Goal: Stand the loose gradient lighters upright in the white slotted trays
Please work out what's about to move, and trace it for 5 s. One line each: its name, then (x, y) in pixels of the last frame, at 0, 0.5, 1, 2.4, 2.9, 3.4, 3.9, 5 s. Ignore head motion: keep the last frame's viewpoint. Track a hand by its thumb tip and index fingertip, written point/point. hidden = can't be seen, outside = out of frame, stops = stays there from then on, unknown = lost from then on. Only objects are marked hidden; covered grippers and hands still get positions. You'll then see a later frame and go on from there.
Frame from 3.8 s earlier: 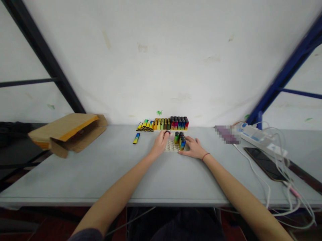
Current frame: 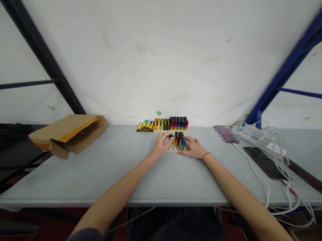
blue-yellow gradient lighter: (170, 137) (176, 141) stops
blue-yellow gradient lighter: hidden hidden hidden hidden (128, 126) (123, 130) (131, 137) hidden
brown-yellow gradient lighter: hidden hidden hidden hidden hidden (139, 132) (149, 142) (154, 138)
magenta-yellow gradient lighter: hidden hidden hidden hidden (140, 125) (136, 129) (146, 139) (150, 139)
blue-yellow gradient lighter: hidden hidden hidden hidden hidden (131, 128) (140, 136) (143, 137)
gold-yellow gradient lighter: hidden hidden hidden hidden hidden (128, 129) (134, 135) (138, 136)
left hand: (173, 138)/(173, 137) (178, 142)/(178, 139) (178, 143)/(179, 138) (141, 129)/(143, 128) (142, 129)/(143, 127) (138, 135)/(139, 131) (146, 147)/(149, 141) (152, 143)/(152, 137)

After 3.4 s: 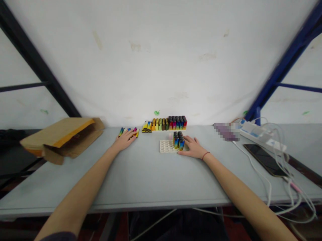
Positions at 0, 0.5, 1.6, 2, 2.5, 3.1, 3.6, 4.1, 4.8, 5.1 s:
blue-yellow gradient lighter: (121, 132) (129, 139) hidden hidden (133, 141) (156, 125) (159, 136) (157, 135) (174, 142) (176, 144)
brown-yellow gradient lighter: (137, 133) (148, 143) (153, 139) stops
magenta-yellow gradient lighter: (134, 131) (145, 141) (149, 140) stops
blue-yellow gradient lighter: (129, 130) (138, 137) (141, 139) stops
gold-yellow gradient lighter: (125, 131) (131, 137) (136, 137) stops
left hand: (136, 136)/(137, 132) (145, 148)/(148, 142) (150, 144)/(151, 138) (137, 135)/(135, 134) (136, 141)/(133, 143) (161, 125)/(159, 127) (157, 129)/(159, 137) (156, 128)/(158, 137) (176, 141)/(177, 140) (177, 144)/(178, 140)

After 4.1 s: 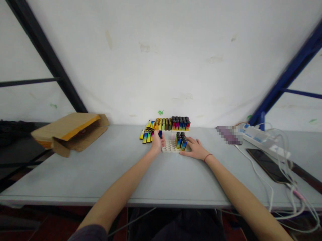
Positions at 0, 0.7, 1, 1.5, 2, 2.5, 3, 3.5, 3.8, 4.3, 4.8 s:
blue-yellow gradient lighter: (160, 135) (177, 142) (179, 144) stops
brown-yellow gradient lighter: (156, 137) (156, 137) (156, 137) (156, 137) (157, 138) (162, 137) (159, 131) (158, 133) (156, 133) (157, 134) (168, 134)
left hand: (159, 128)/(161, 136) (179, 141)/(179, 141) (180, 145)/(180, 141) (179, 144)/(181, 140) (158, 136)/(157, 136) (160, 140)/(159, 138) (164, 127)/(163, 132) (156, 125)/(159, 136) (155, 128)/(157, 135) (155, 128)/(157, 135) (171, 132)/(172, 132)

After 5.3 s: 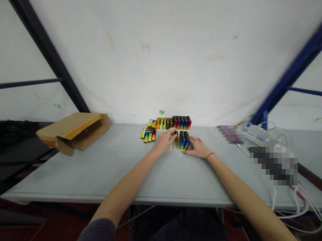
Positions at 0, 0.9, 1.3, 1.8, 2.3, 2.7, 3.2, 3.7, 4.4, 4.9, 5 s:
magenta-yellow gradient lighter: (153, 137) (162, 136) (164, 136) (160, 133) (161, 134) (159, 133) (166, 131) (176, 137) stops
green-yellow gradient lighter: (150, 137) (150, 137) (150, 137) (150, 137) (150, 137) (150, 137) (150, 137) (150, 137) (155, 136) (159, 135) (160, 135)
left hand: (176, 136)/(178, 130) (161, 137)/(160, 137) (164, 125)/(163, 130) (159, 124)/(161, 135) (159, 127)/(161, 136) (157, 127)/(160, 135) (169, 130)/(169, 130) (176, 139)/(178, 134) (156, 132)/(156, 132) (159, 137)/(158, 137) (159, 135)/(159, 136)

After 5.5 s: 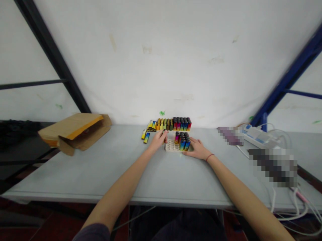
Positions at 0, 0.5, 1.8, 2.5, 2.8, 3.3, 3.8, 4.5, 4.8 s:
green-yellow gradient lighter: (164, 135) (159, 135) (159, 134) (168, 132) (175, 138) (177, 141) stops
blue-yellow gradient lighter: (146, 138) (146, 138) (146, 138) (146, 138) (146, 138) (146, 138) (152, 136) (160, 135) (159, 135)
left hand: (168, 131)/(167, 134) (157, 125)/(161, 136) (157, 129)/(159, 136) (171, 132)/(170, 133) (177, 138)/(178, 137) (175, 138)/(177, 134) (153, 137)/(154, 137) (160, 125)/(163, 131) (158, 125)/(161, 132)

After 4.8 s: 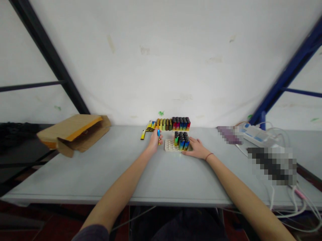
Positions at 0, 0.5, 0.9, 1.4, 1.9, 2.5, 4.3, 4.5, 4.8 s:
blue-yellow gradient lighter: (158, 135) (159, 134) (159, 135) (158, 135) (157, 135) (176, 139) (176, 143) stops
gold-yellow gradient lighter: (143, 135) (143, 135) (143, 135) (143, 135) (143, 135) (143, 135) (156, 130) (157, 130) (159, 132)
left hand: (158, 125)/(161, 132) (155, 125)/(161, 136) (157, 130)/(159, 137) (155, 130)/(159, 136) (155, 132)/(158, 136) (178, 140)/(179, 138) (159, 126)/(158, 130) (159, 127)/(159, 130) (159, 126)/(162, 133)

